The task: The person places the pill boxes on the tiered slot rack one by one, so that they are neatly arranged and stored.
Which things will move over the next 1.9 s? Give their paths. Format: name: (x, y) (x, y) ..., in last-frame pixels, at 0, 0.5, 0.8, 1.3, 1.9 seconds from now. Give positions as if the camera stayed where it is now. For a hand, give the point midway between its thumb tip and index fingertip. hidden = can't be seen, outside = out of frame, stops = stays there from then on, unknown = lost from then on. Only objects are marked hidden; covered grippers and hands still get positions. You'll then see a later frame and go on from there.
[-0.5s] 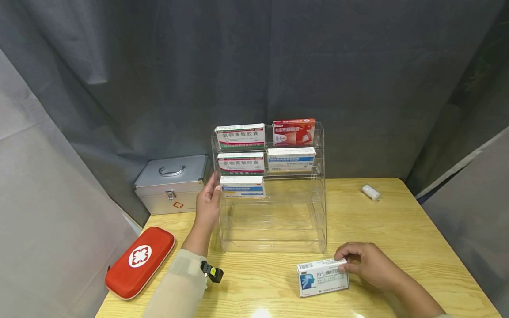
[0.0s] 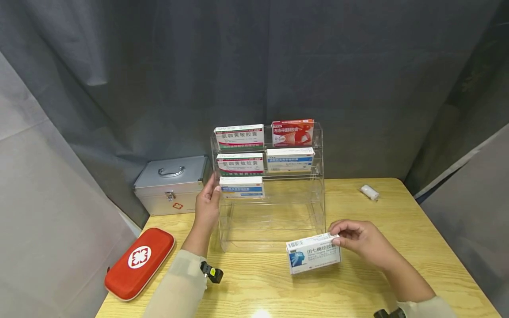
white pill box with blue head graphic: (313, 254) (305, 184) (294, 173) (290, 185) (289, 187)
right hand: (337, 235) (331, 176) (317, 167) (312, 177) (312, 183)

